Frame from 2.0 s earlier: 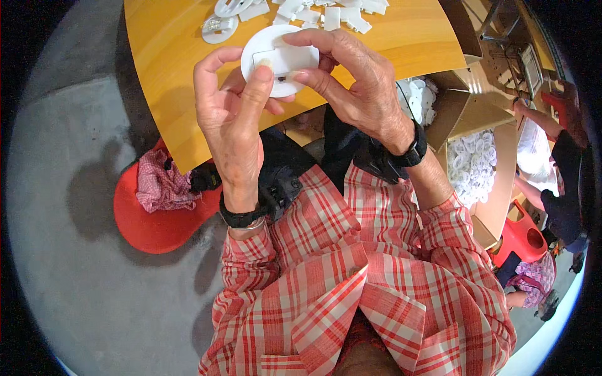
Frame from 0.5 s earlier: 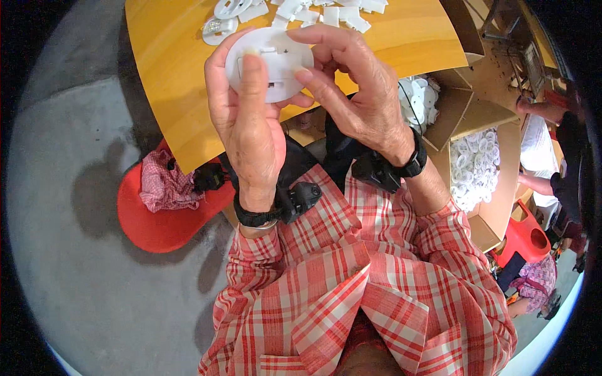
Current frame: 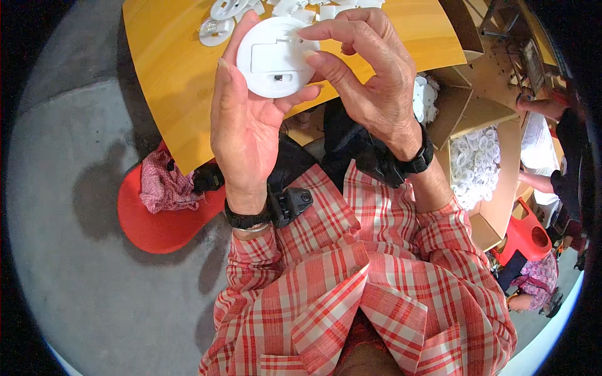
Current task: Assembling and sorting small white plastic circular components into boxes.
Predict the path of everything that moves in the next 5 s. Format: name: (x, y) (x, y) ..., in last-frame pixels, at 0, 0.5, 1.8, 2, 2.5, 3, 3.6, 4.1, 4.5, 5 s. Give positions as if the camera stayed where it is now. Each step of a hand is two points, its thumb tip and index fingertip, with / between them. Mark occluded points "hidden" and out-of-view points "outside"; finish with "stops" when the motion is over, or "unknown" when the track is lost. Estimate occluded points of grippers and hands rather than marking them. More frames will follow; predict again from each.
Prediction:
white round plastic housing: (277, 57) (275, 65) (271, 58) (269, 59) (270, 55) (265, 55) (257, 58) (242, 60) (235, 69) (264, 54)
white rectangular battery cover: (277, 57) (276, 63) (271, 58) (269, 59) (271, 55) (263, 57) (252, 60) (245, 62) (235, 70) (263, 56)
left hand: (204, 67)/(249, 24) (228, 68)/(258, 31) (209, 64)/(248, 32) (211, 64)/(249, 29) (212, 62)/(245, 22) (191, 68)/(234, 20) (178, 77)/(232, 22) (208, 62)/(213, 33) (225, 56)/(205, 44) (217, 55)/(245, 33)
right hand: (313, 55)/(307, 27) (288, 35)/(295, 31) (284, 44)/(295, 29) (281, 37)/(286, 26) (289, 31)/(290, 22) (281, 26)/(299, 9) (280, 39)/(284, 25) (277, 74)/(274, 32) (269, 89)/(265, 46) (295, 59)/(291, 38)

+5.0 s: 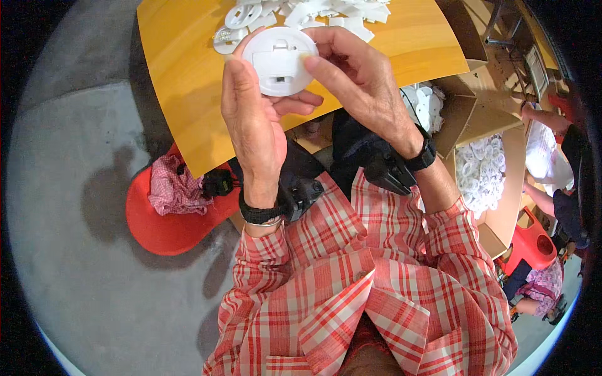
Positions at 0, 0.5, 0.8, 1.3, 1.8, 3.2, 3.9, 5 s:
white round plastic housing: (280, 61) (351, 71) (489, 87) hidden hidden hidden hidden hidden
white rectangular battery cover: (279, 63) (351, 73) (489, 87) hidden hidden hidden hidden hidden
white round plastic housing: (229, 39) (229, 39) (229, 39) (232, 36) (237, 73) (249, 72) (283, 72) (256, 67)
white rectangular battery cover: hidden (311, 45) (311, 45) (311, 45) (311, 45) (318, 52) (299, 63) (279, 37)
left hand: (238, 59)/(263, 40) (332, 81)/(323, 59) (238, 63)/(233, 57) (249, 39)/(208, 24) (243, 71)/(222, 62) (223, 82)/(253, 52) (255, 96)/(250, 39) (220, 92)/(235, 32)
right hand: (309, 66)/(305, 47) (374, 79)/(371, 64) (488, 102)/(485, 99) (433, 120)/(431, 123) (395, 49)/(392, 40) (327, 40)/(321, 54) (319, 51)/(308, 69) (299, 21)/(300, 13)

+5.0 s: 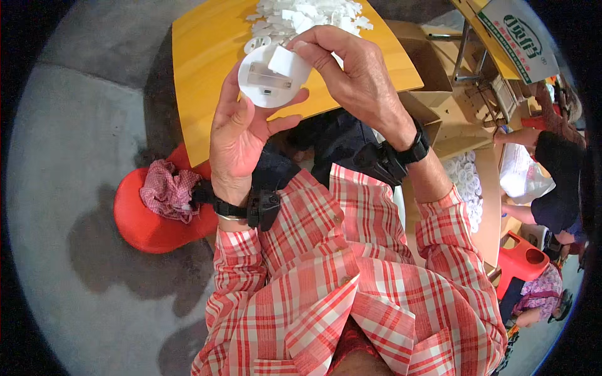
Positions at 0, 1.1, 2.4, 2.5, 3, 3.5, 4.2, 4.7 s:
white rectangular battery cover: (286, 63) (270, 95) (276, 91) (278, 88) (272, 80) (272, 71) (273, 78) (272, 71)
left hand: (243, 92)/(255, 58) (248, 120)/(231, 41) (248, 106)/(240, 40) (249, 104)/(241, 39) (234, 94)/(248, 47) (267, 67)/(248, 42) (270, 61)/(263, 48) (275, 52)/(267, 38)
right hand: (301, 51)/(301, 48) (299, 60)/(334, 50) (283, 90)/(323, 48) (295, 80)/(328, 45) (332, 82)/(286, 61) (330, 81)/(311, 40) (312, 96)/(296, 64) (302, 87)/(306, 61)

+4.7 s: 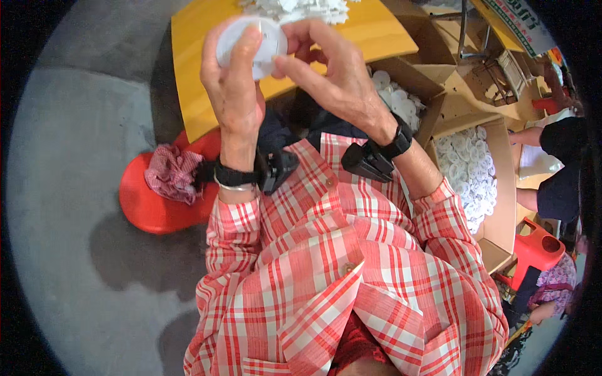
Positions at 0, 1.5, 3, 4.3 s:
white round plastic housing: hidden (232, 54) (259, 86) (263, 79)
white rectangular battery cover: hidden (312, 55) (316, 60) (283, 93)
left hand: (251, 30)/(243, 19) (238, 56)/(222, 55) (268, 101)/(245, 75) (235, 89)/(249, 70)
right hand: (283, 62)/(287, 36) (433, 117)/(437, 120) (308, 53)/(312, 43) (280, 81)/(288, 84)

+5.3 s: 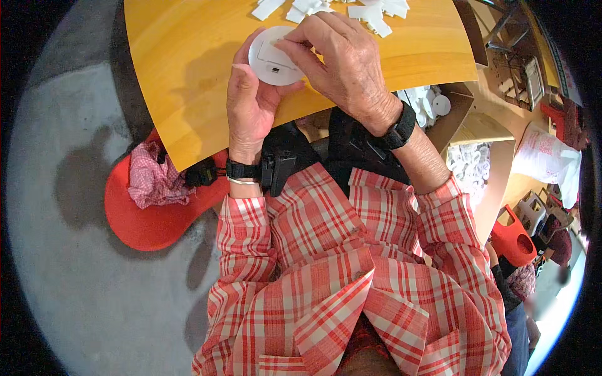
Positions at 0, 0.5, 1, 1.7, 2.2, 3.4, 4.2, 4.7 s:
white rectangular battery cover: (277, 54) (280, 53) (281, 55) (289, 49) (304, 54) (318, 47) (285, 49) (276, 52)
right hand: (289, 46)/(304, 42) (299, 50)/(304, 42) (311, 50)/(298, 39) (300, 45)/(309, 38) (316, 49)/(317, 37) (327, 39)/(330, 32) (300, 38)/(306, 31) (297, 38)/(303, 35)

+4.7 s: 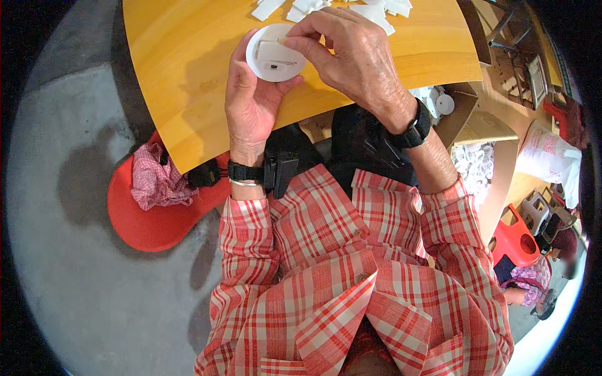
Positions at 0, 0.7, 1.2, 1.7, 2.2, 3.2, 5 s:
white round plastic housing: (276, 53) (278, 53) (275, 57) (269, 57) (294, 54) (291, 58) hidden
white rectangular battery cover: (277, 53) (279, 53) (275, 57) (270, 59) (292, 55) (291, 60) hidden
left hand: (236, 63)/(256, 32) (238, 62)/(258, 34) (239, 60)/(256, 38) (258, 53)/(251, 37) (255, 59)/(266, 34) (300, 42)/(284, 38) outside
right hand: (299, 39)/(305, 35) (305, 50)/(304, 42) (314, 73)/(296, 46) (300, 60)/(299, 46) (296, 48)/(316, 50) (315, 69)/(322, 57) (475, 65)/(479, 64)

